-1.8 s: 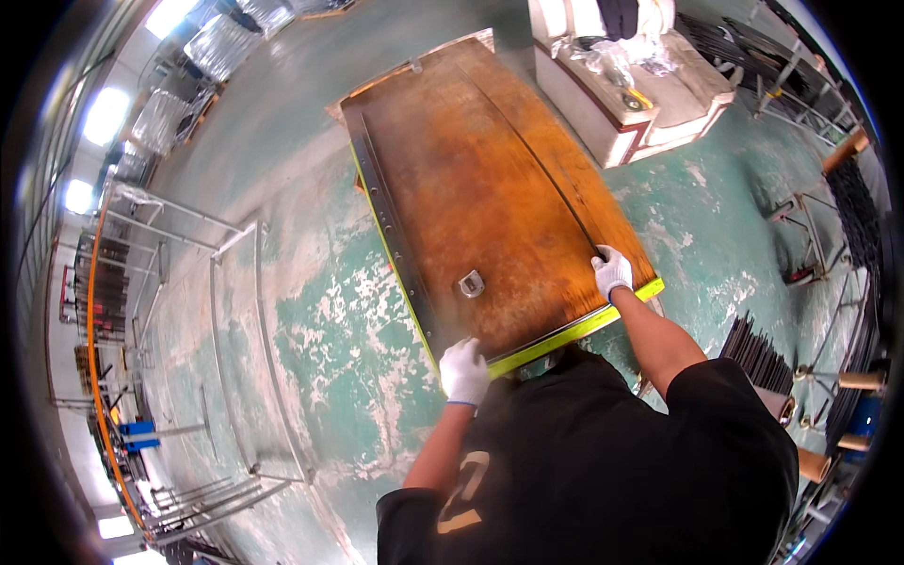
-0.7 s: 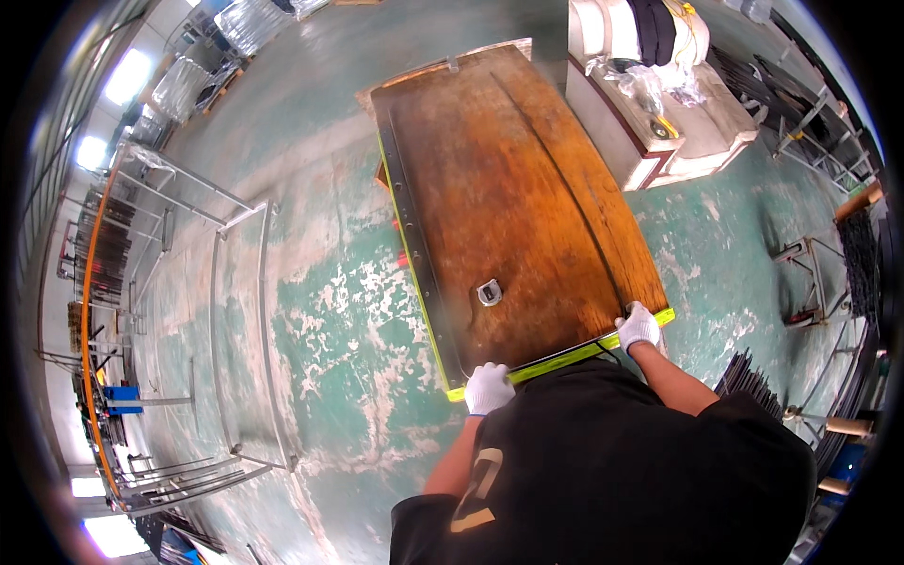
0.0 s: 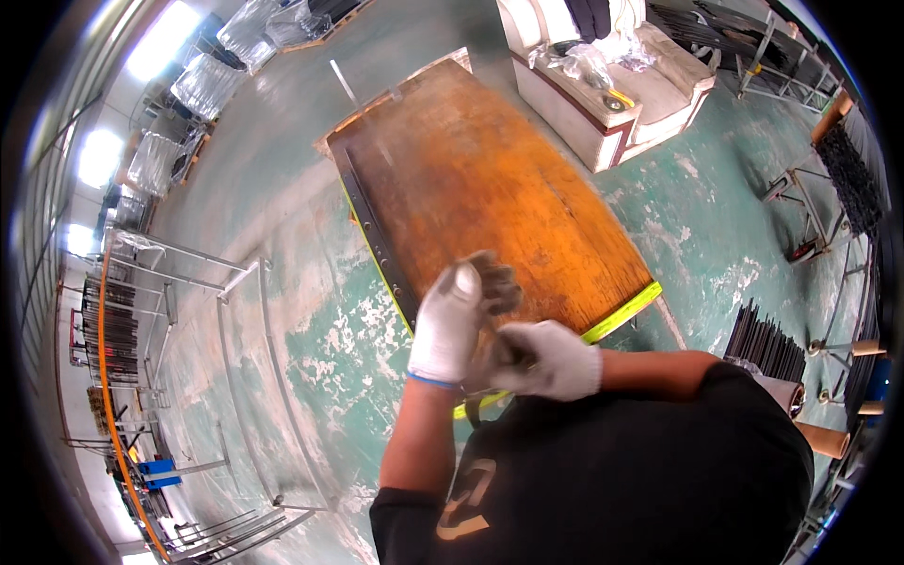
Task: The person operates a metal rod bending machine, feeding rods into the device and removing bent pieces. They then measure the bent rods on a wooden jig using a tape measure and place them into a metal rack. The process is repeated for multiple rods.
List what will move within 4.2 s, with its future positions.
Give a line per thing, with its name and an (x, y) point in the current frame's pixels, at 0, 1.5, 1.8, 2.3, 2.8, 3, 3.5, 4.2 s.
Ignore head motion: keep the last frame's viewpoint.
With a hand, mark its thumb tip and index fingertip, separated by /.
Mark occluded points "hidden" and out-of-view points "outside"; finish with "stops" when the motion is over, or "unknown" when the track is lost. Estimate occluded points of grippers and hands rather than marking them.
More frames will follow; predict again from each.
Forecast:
U-shaped bent metal rod: (477, 388) (511, 356) (537, 359) (546, 366) (558, 354) (553, 345) (556, 347) (554, 353)
left hand: (466, 270)/(485, 261) (396, 380)/(390, 338) (433, 363)/(428, 348) (448, 359)/(442, 350) (506, 391)/(500, 383) (498, 384)/(493, 382) (503, 389)/(494, 390) (505, 391)/(494, 391)
right hand: (501, 377)/(500, 359) (539, 263)/(541, 278) (594, 276)/(601, 288) (604, 287)/(614, 294) (611, 294)/(618, 291) (606, 289)/(613, 285) (608, 300)/(617, 293) (607, 304)/(617, 292)

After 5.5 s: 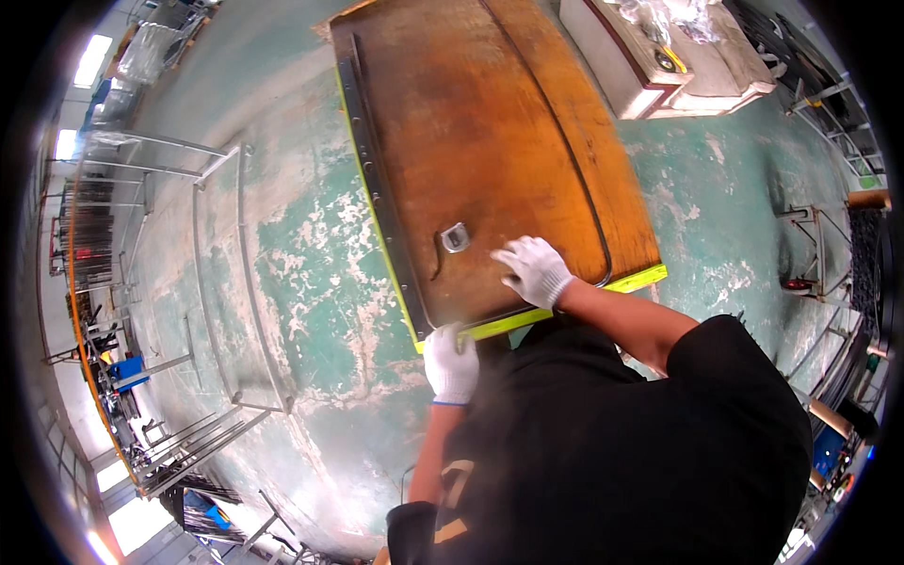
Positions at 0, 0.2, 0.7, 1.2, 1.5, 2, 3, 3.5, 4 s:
U-shaped bent metal rod: (516, 309) (518, 309) (532, 298) (532, 298) hidden hidden hidden hidden hidden
silver tape measure: (453, 237) (453, 237) (363, 343) (318, 302) (490, 197) hidden hidden hidden hidden
left hand: (466, 337)/(459, 326) (441, 345)/(433, 330) (366, 370)/(351, 340) (326, 344)/(312, 322) (295, 342)/(291, 335) (329, 406)/(332, 407) (322, 505)/(328, 504) (288, 521)/(292, 520) (251, 526)/(253, 526)
right hand: (507, 281)/(499, 258) (457, 246)/(444, 231) (356, 366)/(366, 345) (331, 312)/(347, 292) (473, 189)/(486, 185) (330, 215)/(334, 205) (260, 457)/(259, 448) (244, 458)/(243, 447) (237, 464)/(237, 454)

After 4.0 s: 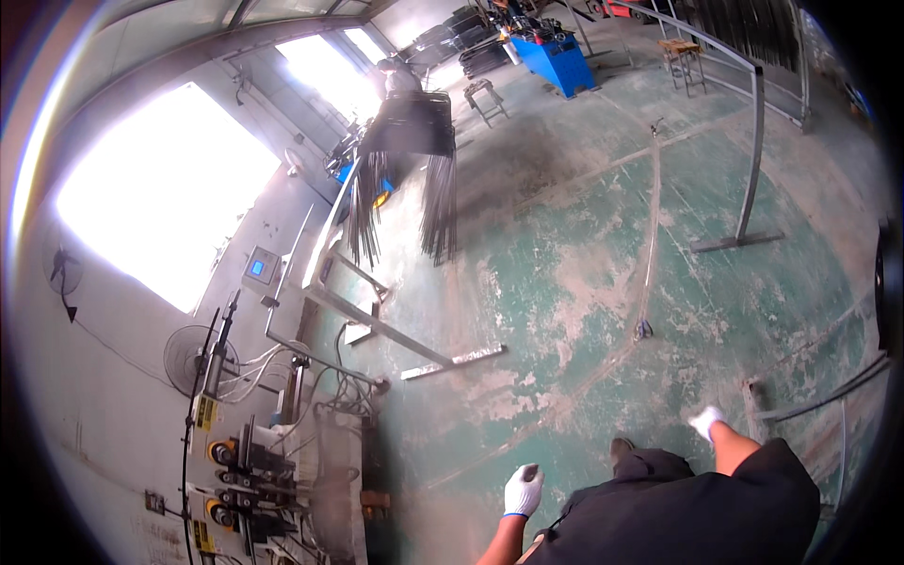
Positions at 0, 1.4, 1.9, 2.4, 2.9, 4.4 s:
bunch of dark bent rods: (407, 141) (407, 141) (389, 153) (398, 151) (411, 145) (397, 142)
left hand: (536, 472)/(531, 468) (376, 160)/(370, 148) (374, 150)/(375, 138) (377, 138)/(380, 131) (385, 128)/(385, 127) (329, 262)/(323, 262)
right hand: (686, 422)/(700, 419) (425, 165)/(428, 158) (388, 149)/(387, 135) (390, 143)/(388, 133) (395, 131)/(392, 123) (346, 198)/(353, 197)

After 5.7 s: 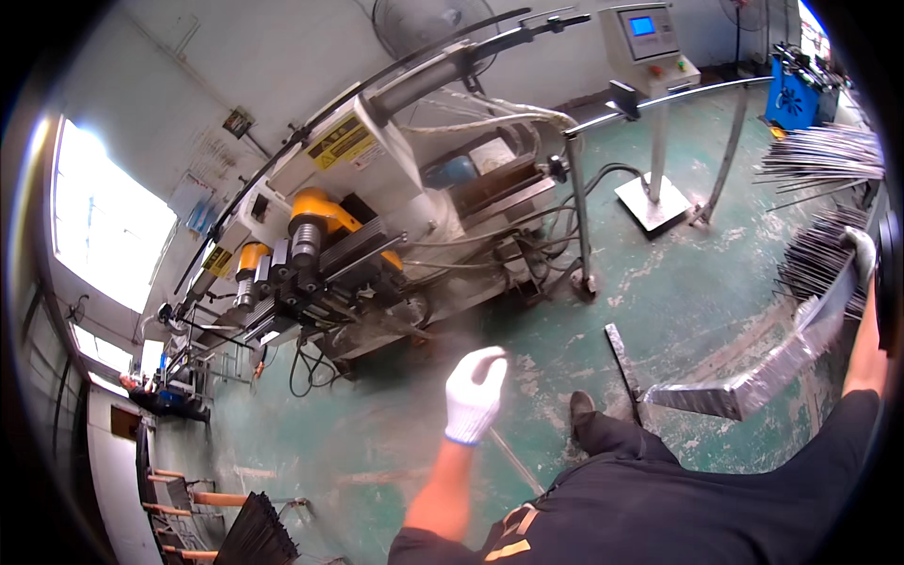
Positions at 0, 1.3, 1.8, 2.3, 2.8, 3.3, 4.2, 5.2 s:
L-shaped hex key: hidden hidden (300, 72) (445, 21) (614, 16) (596, 11) (595, 25) (592, 34)
left hand: (502, 364)/(498, 355) (382, 220)/(381, 222) (382, 216)/(380, 220) (369, 216)/(369, 220) (502, 139)/(505, 137) (547, 84)/(548, 82) (563, 48)/(561, 44) (563, 44)/(563, 41)
right hand: (846, 223)/(842, 230) (336, 111)/(338, 106) (320, 78)/(327, 73) (528, 18)/(530, 15) (592, 25)/(597, 25) (581, 22)/(582, 21) (581, 25)/(582, 27) (581, 31)/(581, 34)

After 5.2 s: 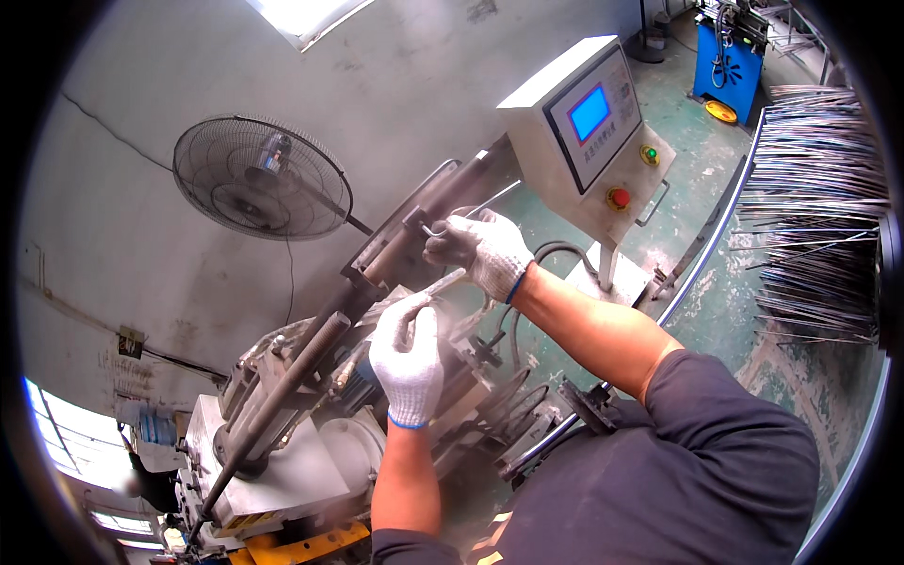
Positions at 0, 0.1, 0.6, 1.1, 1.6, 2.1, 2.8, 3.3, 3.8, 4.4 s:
L-shaped hex key: (477, 208) (477, 203) (465, 213) (458, 222) (466, 217) (460, 209) (405, 209) (364, 210) (389, 219) (415, 383)
left hand: (428, 316)/(426, 301) (433, 315)/(432, 301) (438, 247)/(439, 256) (423, 228)/(444, 245) (437, 225)/(447, 231) (438, 225)/(453, 226) (426, 252)/(427, 231) (392, 194)/(402, 199) (420, 208)/(426, 209) (439, 376)/(445, 378)
right hand: (455, 217)/(454, 212) (453, 214)/(454, 209) (504, 151)/(506, 159) (484, 156)/(499, 158) (486, 156)/(508, 157) (449, 132)/(476, 129) (347, 244)/(354, 221) (434, 225)/(430, 257) (426, 223)/(418, 249) (429, 219)/(417, 209)

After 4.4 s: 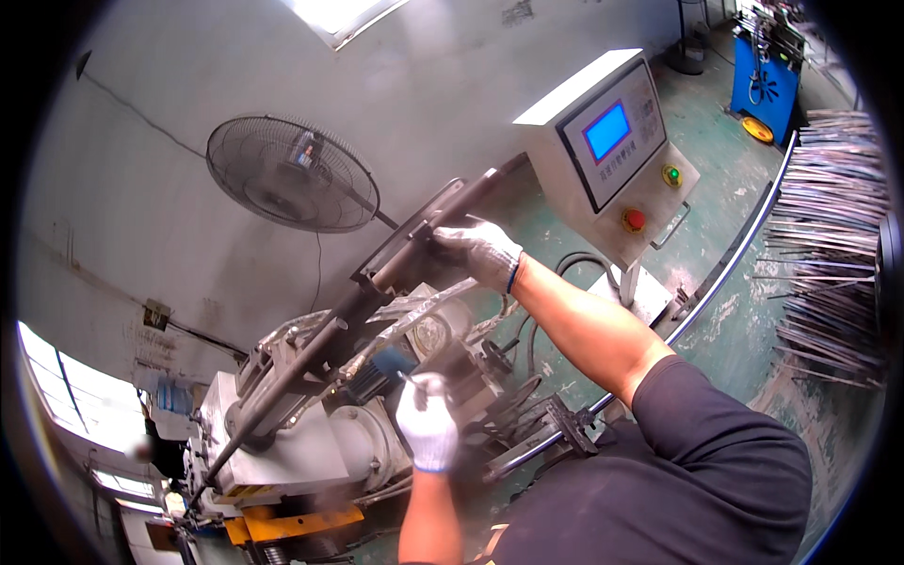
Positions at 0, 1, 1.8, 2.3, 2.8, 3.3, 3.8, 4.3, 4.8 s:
L-shaped hex key: (412, 383) hidden hidden hidden hidden (475, 440) (560, 351) (818, 219) (826, 217)
left hand: (435, 379)/(441, 382) (504, 437)/(500, 435) (504, 435)/(500, 434) unknown
right hand: (438, 231)/(430, 220) (439, 224)/(433, 220) (433, 221)/(433, 222) (428, 212)/(435, 230) (435, 209)/(449, 239) (629, 321)/(643, 318) (651, 337)/(654, 334) (814, 226)/(802, 224) (825, 211)/(823, 221)

